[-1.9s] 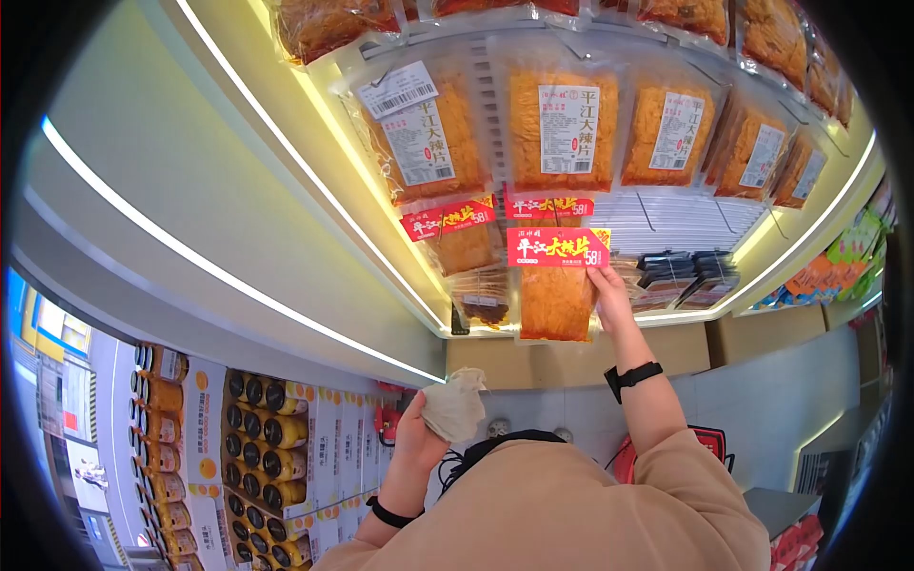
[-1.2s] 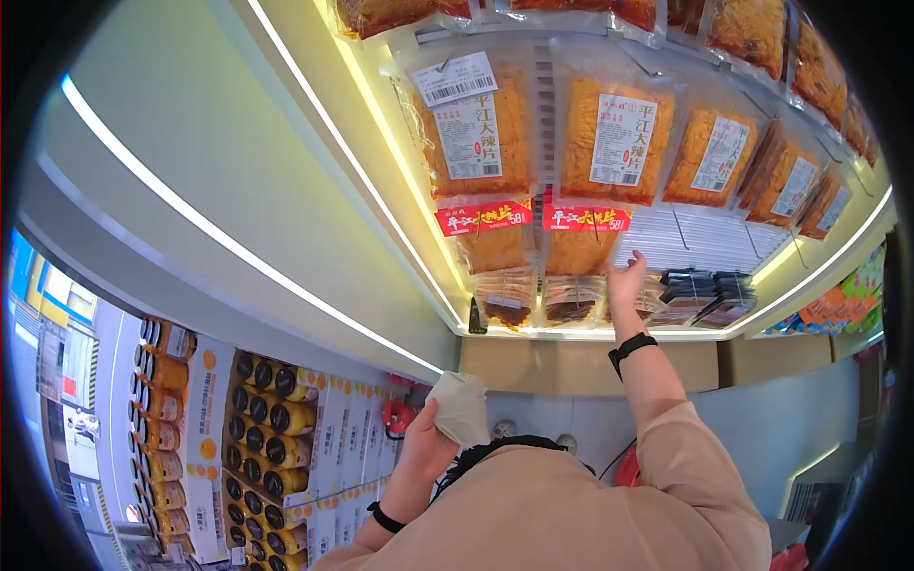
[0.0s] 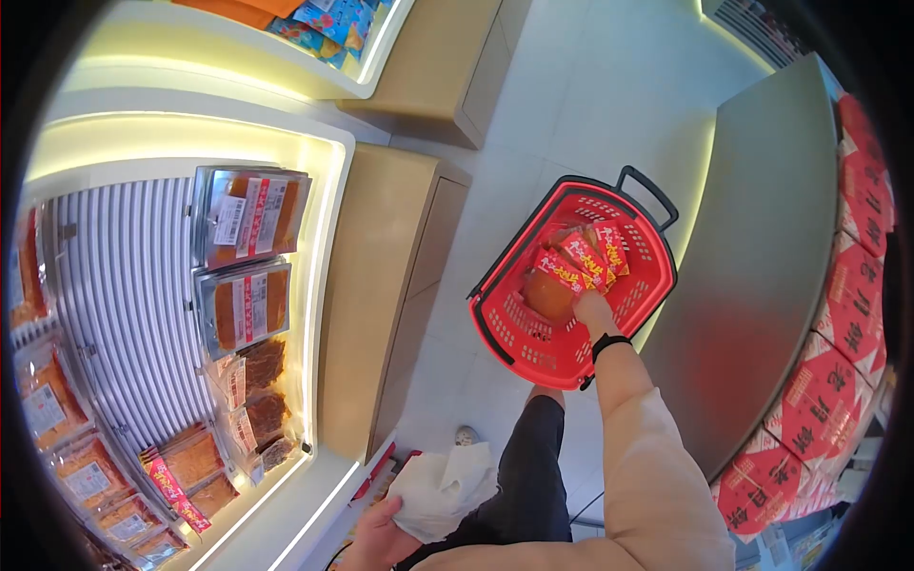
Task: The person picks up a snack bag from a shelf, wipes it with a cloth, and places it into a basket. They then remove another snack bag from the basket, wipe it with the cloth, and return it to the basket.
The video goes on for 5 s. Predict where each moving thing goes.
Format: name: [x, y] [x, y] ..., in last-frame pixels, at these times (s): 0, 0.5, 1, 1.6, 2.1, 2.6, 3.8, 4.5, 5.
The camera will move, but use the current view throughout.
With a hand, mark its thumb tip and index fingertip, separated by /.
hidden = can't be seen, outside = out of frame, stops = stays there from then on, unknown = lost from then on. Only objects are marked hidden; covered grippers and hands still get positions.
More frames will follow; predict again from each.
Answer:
orange snack bag with red header: [553, 288] [554, 281] [430, 489] outside outside outside outside outside outside
white wiping cloth: [443, 490] [461, 444] [327, 497] outside outside outside outside outside outside
left hand: [397, 497]/[428, 470] [421, 451]/[440, 435] [322, 514]/[336, 493] outside outside outside outside outside outside
right hand: [579, 303]/[585, 297] [560, 308]/[559, 299] [440, 506]/[436, 491] outside outside outside outside unknown

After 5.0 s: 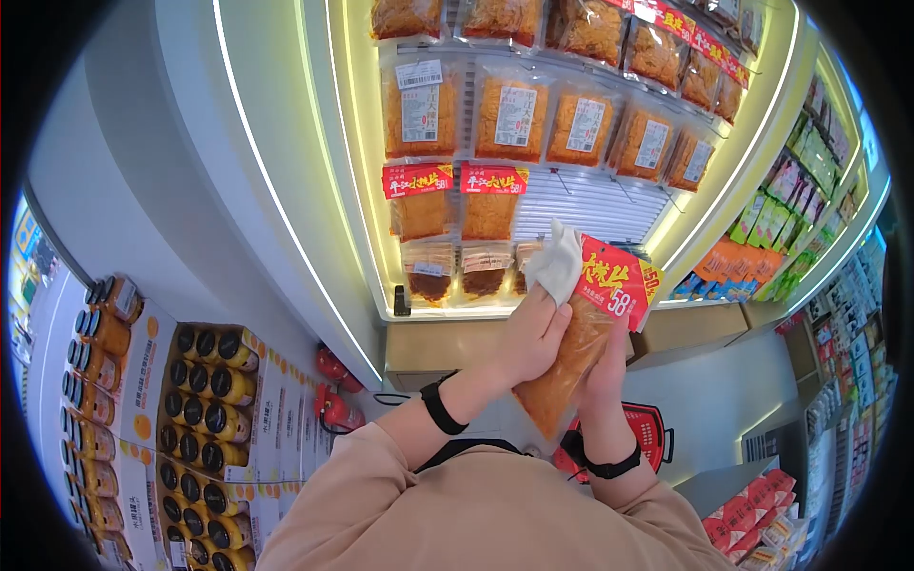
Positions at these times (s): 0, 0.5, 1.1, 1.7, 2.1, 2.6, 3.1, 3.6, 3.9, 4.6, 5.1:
orange snack bag with red header: [583, 331] [615, 329] [639, 325] [573, 288] [598, 336] [595, 334] [623, 319] [605, 335] [635, 327] [628, 328] [647, 296]
white wiping cloth: [556, 263] [564, 348] [582, 362] [518, 294] [539, 275] [585, 274] [592, 302] [579, 297] [622, 320] [597, 273] [555, 398]
left hand: [566, 305]/[570, 269] [549, 374]/[558, 342] [560, 410]/[574, 378] [542, 316]/[545, 305] [568, 315]/[568, 279] [620, 336]/[614, 284] [620, 380]/[611, 325] [596, 345]/[598, 317] [616, 388]/[629, 353] [606, 326]/[613, 294] [542, 435]/[544, 421]
right hand: [623, 315]/[589, 289] [656, 304]/[633, 283] [703, 323]/[678, 287] [658, 300]/[698, 281] [626, 328]/[606, 302] [643, 320]/[611, 289] [668, 317]/[640, 282] [646, 315]/[625, 289] [685, 309]/[665, 276] [673, 311]/[649, 276] [714, 292]/[698, 258]

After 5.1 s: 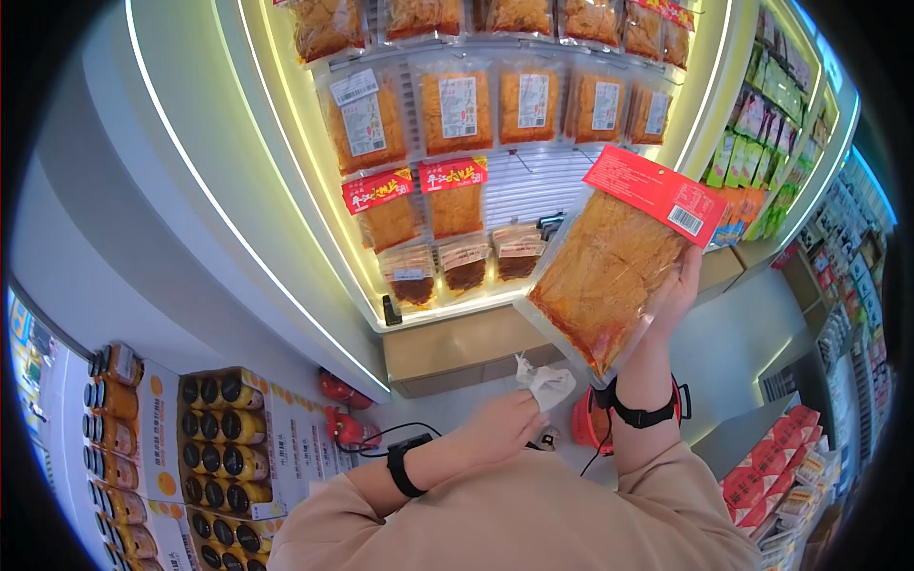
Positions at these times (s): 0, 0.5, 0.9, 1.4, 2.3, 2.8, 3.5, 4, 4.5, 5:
orange snack bag with red header: [611, 264] [524, 284] [513, 272] [495, 237] [468, 226] [466, 223] [456, 199] stops
white wiping cloth: [546, 383] [499, 316] [464, 269] [437, 287] [405, 296] [408, 306] [404, 275] [432, 246] [544, 258] [632, 275]
left hand: [538, 422]/[539, 408] [505, 307]/[515, 293] [485, 260]/[487, 261] [450, 282]/[448, 297] [397, 279]/[402, 288] [397, 287]/[402, 293] [397, 277]/[402, 267] [418, 251]/[424, 236] [532, 256]/[532, 248] [581, 258]/[592, 260]
right hand: [688, 245]/[664, 212] [523, 305]/[517, 255] [551, 249]/[543, 241] [521, 209]/[520, 207] [488, 204]/[485, 204] [484, 201]/[483, 200] [447, 236]/[445, 244] [444, 249]/[446, 243] [549, 235]/[542, 239] [648, 262]/[637, 254]

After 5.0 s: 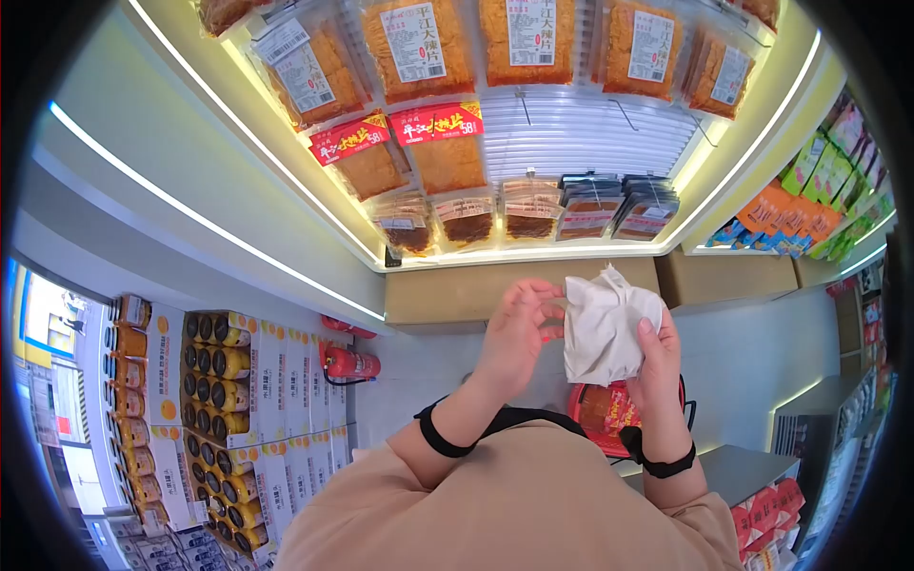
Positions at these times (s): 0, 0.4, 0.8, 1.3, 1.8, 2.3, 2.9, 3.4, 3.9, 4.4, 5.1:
white wiping cloth: [607, 328] [633, 329] [554, 305] [498, 306] [506, 334] [498, 295] [479, 279] [483, 300] [607, 340] [719, 356] [768, 326]
left hand: [525, 291]/[550, 291] [491, 271]/[557, 264] [453, 249]/[528, 237] [411, 242]/[490, 221] [398, 228]/[471, 209] [477, 259]/[490, 275] [448, 253]/[479, 261] [482, 270]/[488, 244] [584, 339]/[589, 331] [687, 328]/[693, 301] [771, 284]/[773, 273]
right hand: [637, 319]/[630, 296] [611, 352]/[612, 336] [556, 339]/[546, 327] [516, 333]/[501, 312] [524, 330]/[509, 314] [523, 278]/[515, 274] [488, 268]/[492, 249] [525, 285]/[510, 276] [595, 352]/[594, 343] [746, 394]/[743, 382] [793, 332]/[786, 319]

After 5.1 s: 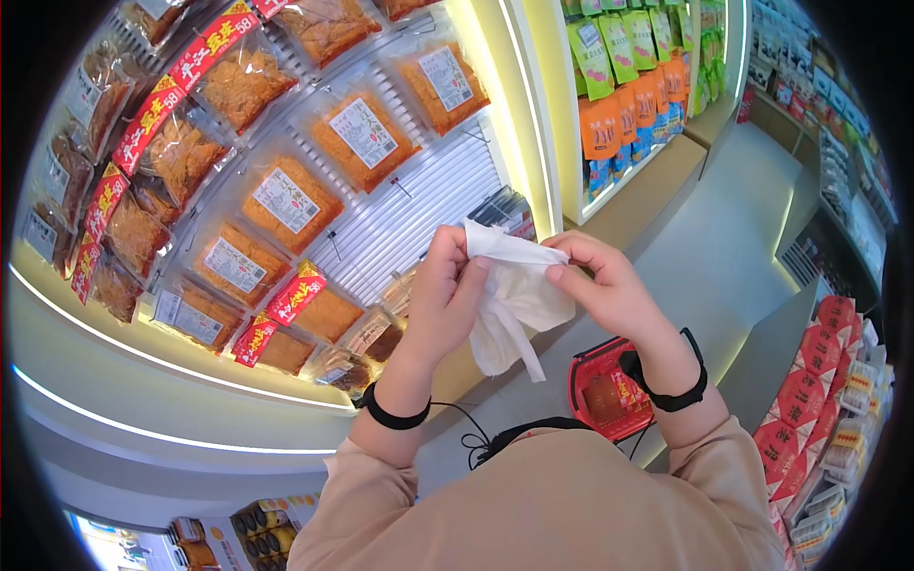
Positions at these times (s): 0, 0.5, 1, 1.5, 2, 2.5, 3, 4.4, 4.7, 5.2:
white wiping cloth: [514, 293] [524, 325] [524, 335] [436, 283] [470, 315] [474, 326] [432, 308] [440, 335] [449, 327] [427, 349]
left hand: [486, 259]/[483, 248] [448, 291]/[466, 268] [489, 316]/[515, 279] [438, 282]/[418, 236] [409, 298]/[402, 277] [456, 335]/[466, 326] [355, 298]/[419, 280] [423, 348]/[413, 324] [433, 350]/[423, 323] [412, 349]/[406, 312]
right hand: [550, 270]/[542, 263] [531, 289]/[556, 294] [513, 325]/[498, 323] [498, 297]/[482, 295] [495, 304]/[497, 256] [460, 358]/[439, 280] [484, 333]/[477, 219] [489, 305]/[468, 240] [469, 277]/[467, 235] [448, 355]/[447, 334]

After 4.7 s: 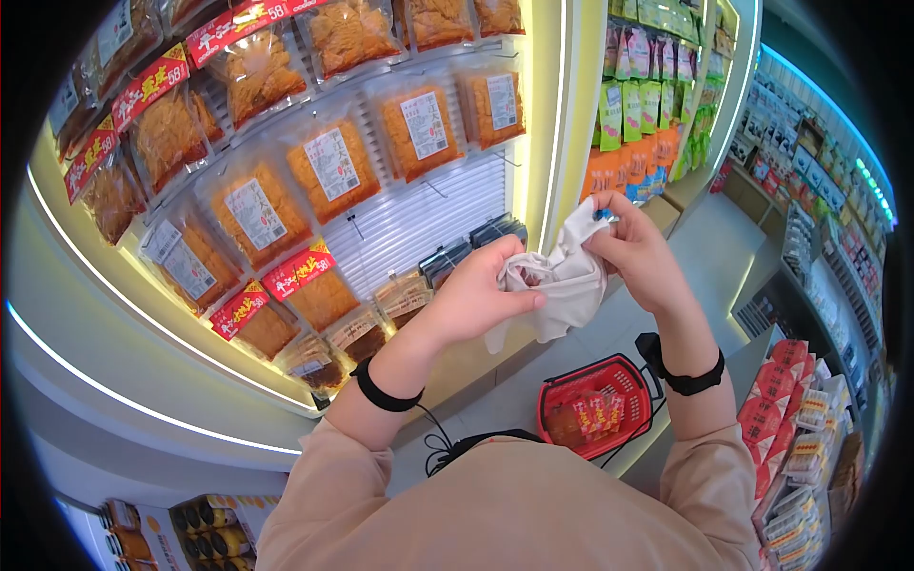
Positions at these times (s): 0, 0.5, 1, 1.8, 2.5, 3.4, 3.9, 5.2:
orange snack bag with red header: [568, 423] [568, 423] [568, 423] [568, 423] [592, 412] [585, 374] [474, 384] [442, 368]
white wiping cloth: [557, 281] [502, 314] [577, 386] [681, 462] [652, 442] [645, 371] [481, 337] [430, 406]
left hand: [542, 299]/[531, 276] [501, 306]/[499, 273] [522, 342]/[520, 350] [599, 410]/[596, 410] [591, 408]/[591, 411] [587, 362]/[597, 350] [455, 388]/[477, 370] [385, 369]/[416, 361]
right hand: [587, 240]/[580, 213] [521, 321]/[505, 309] [599, 396]/[594, 380] [692, 473]/[677, 464] [660, 449]/[656, 452] [635, 377]/[634, 367] [460, 367]/[462, 348] [427, 450]/[428, 429]

